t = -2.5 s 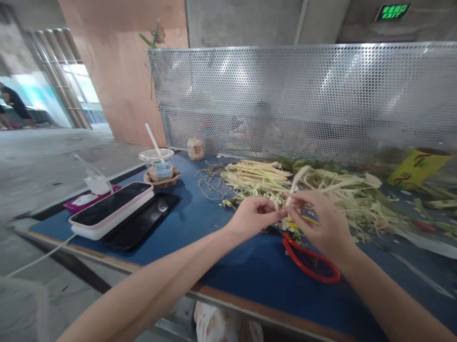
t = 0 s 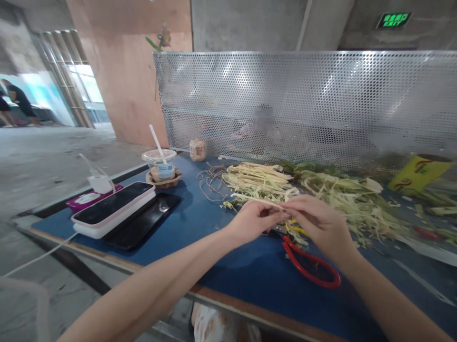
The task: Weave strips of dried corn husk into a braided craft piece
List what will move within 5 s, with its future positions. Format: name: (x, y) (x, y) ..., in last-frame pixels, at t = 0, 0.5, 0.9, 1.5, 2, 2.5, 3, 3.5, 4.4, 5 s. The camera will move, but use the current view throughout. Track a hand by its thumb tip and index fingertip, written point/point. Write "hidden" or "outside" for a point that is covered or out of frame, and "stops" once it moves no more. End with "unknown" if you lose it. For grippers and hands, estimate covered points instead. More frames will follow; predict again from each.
woven corn husk piece: (285, 209) (285, 210) (286, 213) (289, 214) (285, 214) (286, 211) (282, 209) (280, 206) (279, 203) (284, 199)
left hand: (293, 216)/(289, 222) (292, 219)/(287, 223) (288, 210)/(278, 229) (290, 219)/(284, 233) (287, 211)/(278, 229) (286, 208)/(272, 228) (283, 205)/(279, 224) (283, 205)/(284, 218) (283, 206)/(288, 215) (285, 212)/(280, 190)
right hand: (290, 210)/(280, 210) (289, 214)/(285, 204) (286, 212)/(290, 211) (292, 209)/(293, 211) (295, 213)/(284, 212) (290, 214)/(290, 216) (288, 218)/(283, 216) (286, 218)/(275, 206) (287, 215)/(277, 204) (290, 210)/(284, 202)

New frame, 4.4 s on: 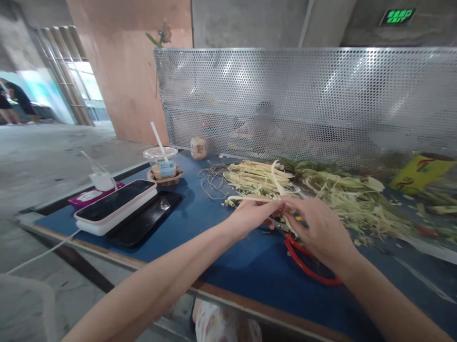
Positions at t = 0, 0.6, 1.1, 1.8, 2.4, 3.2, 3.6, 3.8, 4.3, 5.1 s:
woven corn husk piece: (281, 200) (286, 197) (287, 197) (289, 198) (290, 195) (292, 195) (294, 200) (297, 201) (292, 196) (286, 200)
left hand: (285, 204)/(290, 212) (287, 210)/(282, 188) (287, 208)/(283, 188) (283, 206)/(285, 186) (281, 203)/(291, 185) (288, 199)/(283, 185) (294, 206)/(288, 187) (295, 210)/(289, 186) (290, 206)/(279, 178) (283, 209)/(276, 163)
right hand: (289, 213)/(279, 201) (293, 208)/(286, 199) (292, 208)/(288, 191) (296, 206)/(293, 189) (294, 205)/(291, 206) (296, 208)/(293, 199) (301, 203)/(300, 195) (303, 203)/(301, 193) (301, 208)/(299, 190) (291, 215)/(283, 198)

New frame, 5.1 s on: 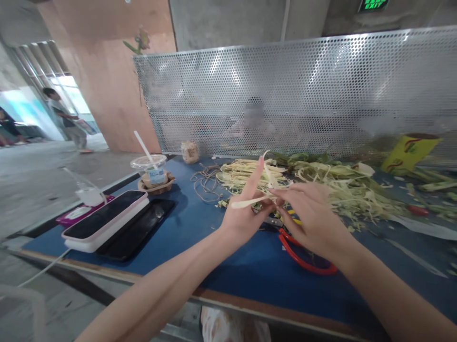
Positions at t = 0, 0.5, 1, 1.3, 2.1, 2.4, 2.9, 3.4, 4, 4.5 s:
left hand: (272, 205)/(260, 160) (277, 204)/(275, 191) (268, 202)/(273, 180) (274, 204)/(252, 157) (277, 201)/(249, 157) (279, 202)/(257, 159) (279, 205)/(260, 166) (279, 203)/(259, 166) (276, 199)/(244, 160) (276, 201)/(249, 161)
right hand: (280, 210)/(270, 195) (283, 204)/(271, 191) (281, 209)/(265, 192) (285, 201)/(277, 187) (286, 199)/(283, 192) (285, 198)/(282, 190) (289, 193)/(290, 178) (289, 198)/(287, 183) (286, 200)/(286, 185) (284, 197)/(294, 177)

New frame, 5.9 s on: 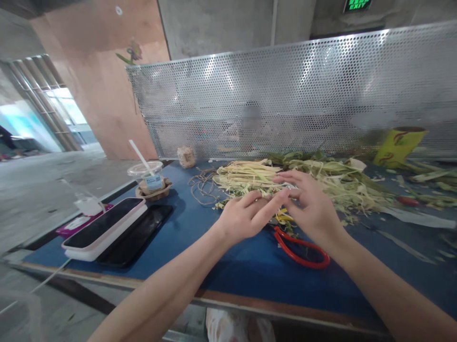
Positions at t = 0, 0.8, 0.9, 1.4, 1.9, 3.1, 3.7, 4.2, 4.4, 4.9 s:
woven corn husk piece: (282, 193) (259, 196) (262, 197) (274, 194) (272, 195) (271, 194) stops
left hand: (267, 208)/(289, 191) (251, 192)/(247, 171) (255, 196)/(253, 176) (260, 201)/(272, 177) (260, 200)/(263, 170) (263, 201)/(251, 171) (261, 200)/(252, 166) (264, 200)/(244, 161) (264, 200)/(241, 163) (262, 202)/(242, 167)
right hand: (283, 195)/(279, 176) (263, 209)/(266, 212) (263, 205)/(267, 211) (270, 201)/(273, 204) (273, 203)/(275, 207) (270, 202)/(275, 208) (270, 201)/(275, 207) stops

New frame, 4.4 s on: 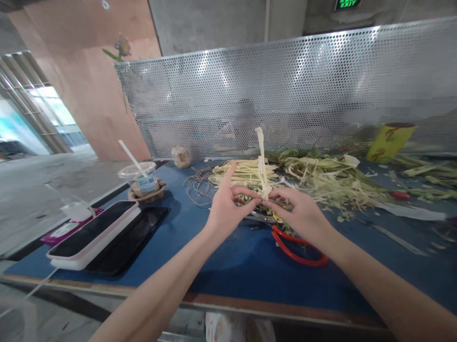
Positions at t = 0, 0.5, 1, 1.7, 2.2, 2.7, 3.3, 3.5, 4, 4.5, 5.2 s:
woven corn husk piece: (266, 193) (266, 192) (266, 193) (266, 192) (266, 196) (266, 191) (267, 196) (268, 199) (268, 202) (265, 201) (263, 207)
left hand: (261, 199)/(236, 163) (260, 201)/(238, 166) (262, 197)/(244, 176) (268, 205)/(254, 185) (283, 246)/(276, 222) unknown
right hand: (266, 202)/(268, 206) (269, 200)/(270, 204) (270, 201)/(269, 204) (271, 199)/(271, 202) (270, 194)/(268, 198) (273, 197)/(271, 195) (269, 202)/(266, 196) (265, 203)/(259, 195) (264, 205)/(262, 203) (261, 210)/(261, 208) (267, 204)/(266, 205)

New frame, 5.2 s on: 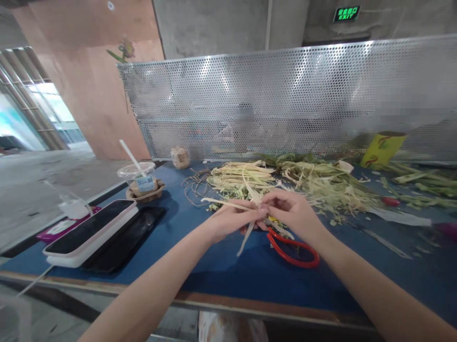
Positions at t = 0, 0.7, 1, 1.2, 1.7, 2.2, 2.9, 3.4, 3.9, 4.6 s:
woven corn husk piece: (258, 209) (257, 205) (256, 204) (257, 203) (256, 201) (266, 202) (263, 198) (265, 202) stops
left hand: (267, 212)/(267, 223) (265, 207)/(261, 212) (262, 207)/(259, 211) (260, 206)/(258, 210) (260, 206)/(258, 214) (262, 205)/(263, 209) (249, 193)/(255, 205) (269, 213)/(264, 220) (273, 219)/(267, 221) (273, 211)/(271, 212)
right hand: (262, 206)/(262, 207) (263, 208)/(261, 199) (263, 213)/(261, 217) (265, 209)/(261, 214) (268, 208)/(261, 201) (262, 207)/(254, 201) (265, 200)/(265, 203) stops

